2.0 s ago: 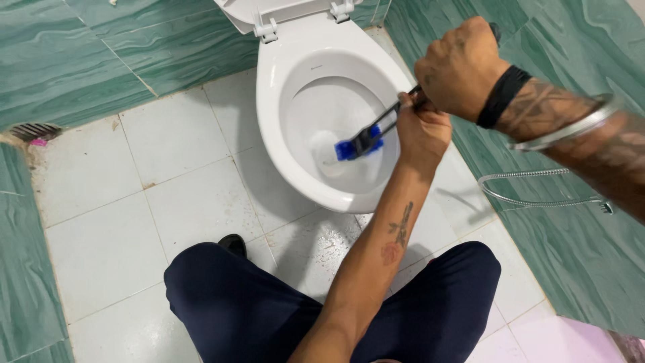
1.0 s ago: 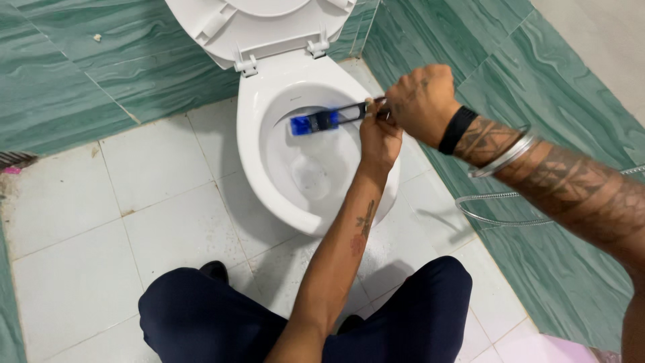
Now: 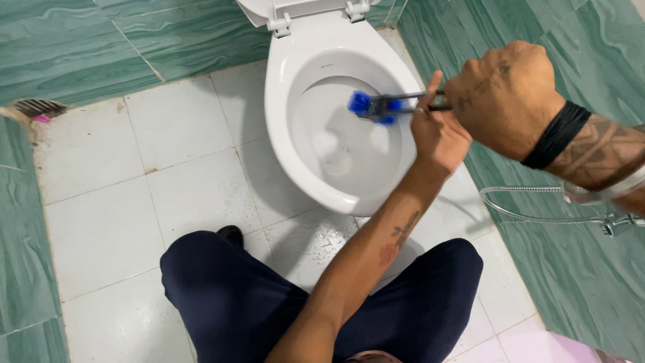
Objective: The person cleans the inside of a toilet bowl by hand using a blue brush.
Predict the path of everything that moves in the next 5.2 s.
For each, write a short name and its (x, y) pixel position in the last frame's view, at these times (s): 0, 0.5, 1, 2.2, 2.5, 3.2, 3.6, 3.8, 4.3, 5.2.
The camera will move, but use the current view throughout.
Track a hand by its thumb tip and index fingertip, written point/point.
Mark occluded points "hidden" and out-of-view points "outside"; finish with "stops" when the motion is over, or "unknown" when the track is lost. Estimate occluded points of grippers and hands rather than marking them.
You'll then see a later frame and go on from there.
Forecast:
blue toilet brush with black handle: (408, 103) (360, 111) (376, 149) (363, 85) (333, 116) (336, 132) (350, 103) (335, 119) (329, 74) (361, 149)
left hand: (432, 88)/(442, 70) (378, 96)/(384, 95) (386, 138)/(395, 140) (361, 81)/(370, 80) (353, 85)/(373, 77) (363, 93)/(375, 91) (387, 75)/(396, 71) (373, 88)/(385, 82) (320, 91)/(336, 88) (381, 141)/(373, 136)
right hand: (463, 105)/(473, 97) (406, 143)/(425, 152) (441, 164)/(452, 163) (410, 83)/(414, 72) (369, 97)/(367, 85) (358, 101)/(360, 98) (388, 72)/(392, 66) (361, 95)/(363, 87) (333, 66)/(345, 53) (377, 67)/(379, 85)

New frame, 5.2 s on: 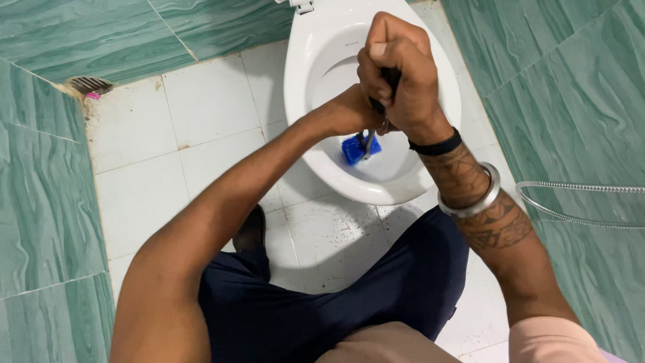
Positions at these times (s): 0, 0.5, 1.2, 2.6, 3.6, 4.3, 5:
blue toilet brush with black handle: (370, 136) (429, 114) (399, 89) (374, 116) (353, 100) (354, 165) (356, 160)
left hand: (396, 127)/(388, 122) (431, 142)/(415, 146) (445, 106)/(432, 101) (381, 127)/(376, 118) (359, 105)/(350, 112) (365, 159)/(362, 150) (415, 185)/(404, 186)
right hand: (382, 46)/(385, 66) (455, 70)/(425, 103) (416, 113)/(425, 128) (370, 82)/(379, 109) (355, 74)/(368, 91) (351, 116)/(369, 130) (433, 147)/(419, 180)

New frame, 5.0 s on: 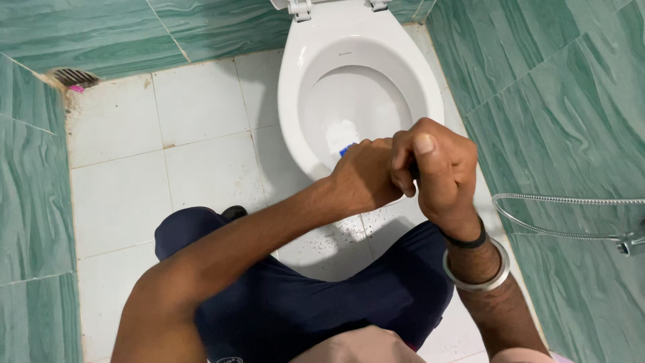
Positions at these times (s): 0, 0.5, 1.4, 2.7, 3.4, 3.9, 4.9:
blue toilet brush with black handle: (349, 151) (420, 136) (354, 103) (345, 96) (370, 54) (428, 104) (434, 103)
left hand: (401, 182)/(391, 183) (468, 143)/(457, 147) (392, 122)/(390, 99) (384, 90)/(377, 79) outside (490, 24)/(472, 24) (488, 29)/(473, 29)
right hand: (422, 133)/(408, 167) (455, 126)/(446, 153) (383, 66)/(378, 66) (403, 89)/(384, 82) outside (549, 1)/(477, 33) (516, 0)/(476, 25)

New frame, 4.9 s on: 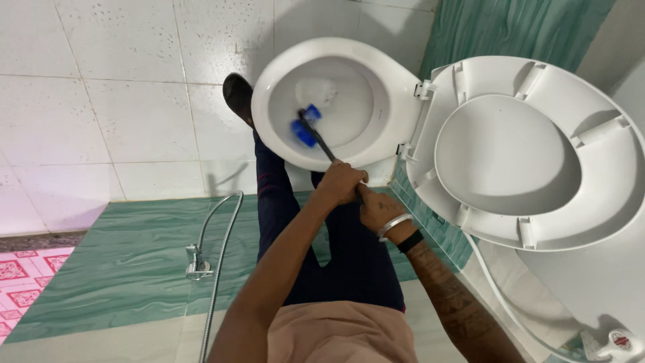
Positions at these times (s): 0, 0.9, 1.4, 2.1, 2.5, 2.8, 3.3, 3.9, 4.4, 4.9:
blue toilet brush with black handle: (326, 148) (332, 150) (322, 148) (336, 161) (322, 150) (317, 139) (301, 96) (353, 107) (357, 68) (389, 86)
left hand: (358, 191)/(362, 184) (364, 181)/(370, 174) (356, 189)/(362, 182) (372, 194)/(373, 189) (358, 186)/(359, 178) (354, 180)/(357, 169) (339, 121)/(333, 93) (357, 102)/(366, 87) (368, 105)/(376, 93) (388, 117)/(384, 106)
right hand: (364, 203)/(362, 182) (364, 204)/(363, 174) (366, 219)/(362, 188) (371, 223)/(368, 187) (356, 215)/(354, 185) (356, 199)/(349, 173) (328, 108)/(338, 134) (391, 117)/(389, 127) (393, 116)/(399, 134) (398, 126)/(405, 139)

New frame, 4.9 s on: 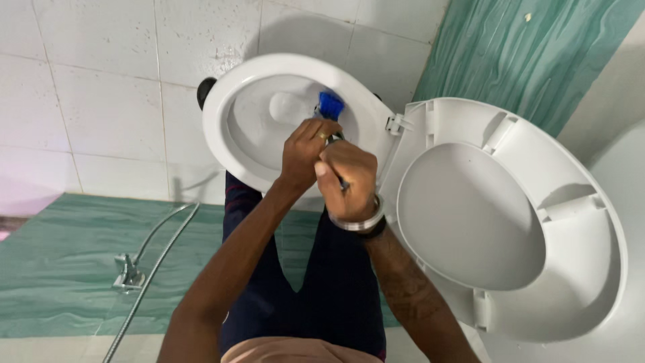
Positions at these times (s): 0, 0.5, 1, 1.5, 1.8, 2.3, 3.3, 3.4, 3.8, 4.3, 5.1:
blue toilet brush with black handle: (331, 117) (301, 139) (288, 146) (269, 153) (262, 140) (260, 143) (240, 127) (230, 135) (272, 149) (291, 151) (323, 152)
left hand: (337, 151)/(334, 139) (335, 146)/(331, 130) (335, 158)/(329, 158) (330, 179)/(319, 174) (299, 165)/(291, 163) (308, 161)/(292, 160) (288, 159)/(279, 153) (283, 169)/(283, 160) (286, 199)/(290, 196) (290, 172)/(301, 174) (338, 185)/(325, 188)
right hand: (320, 166)/(332, 182) (313, 128)/(321, 147) (304, 144)/(309, 167) (321, 159)/(314, 181) (271, 163)/(270, 176) (284, 164)/(284, 172) (268, 153)/(262, 162) (279, 167)/(270, 177) (297, 211)/(298, 196) (295, 178)/(296, 183) (313, 206)/(312, 212)

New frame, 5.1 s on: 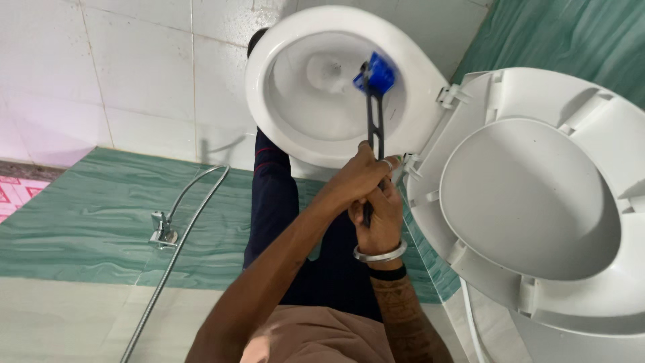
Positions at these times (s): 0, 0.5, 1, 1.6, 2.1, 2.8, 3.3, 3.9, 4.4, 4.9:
blue toilet brush with black handle: (375, 126) (387, 143) (350, 119) (346, 116) (324, 113) (316, 93) (325, 118) (334, 93) (314, 114) (325, 105)
left hand: (387, 162)/(369, 165) (404, 182)/(379, 169) (340, 136)/(337, 131) (326, 120)/(333, 121) (320, 134)/(327, 130) (321, 132)/(326, 99) (334, 166)/(355, 141) (346, 125)/(345, 111) (343, 161)/(336, 154) (345, 144)/(333, 146)
right hand: (364, 182)/(362, 188) (407, 197)/(401, 202) (344, 153)/(351, 151) (353, 151)/(361, 135) (338, 151)/(343, 137) (325, 127)/(329, 106) (341, 171)/(348, 149) (332, 122)/(337, 121) (308, 155)/(306, 154) (322, 116)/(325, 136)

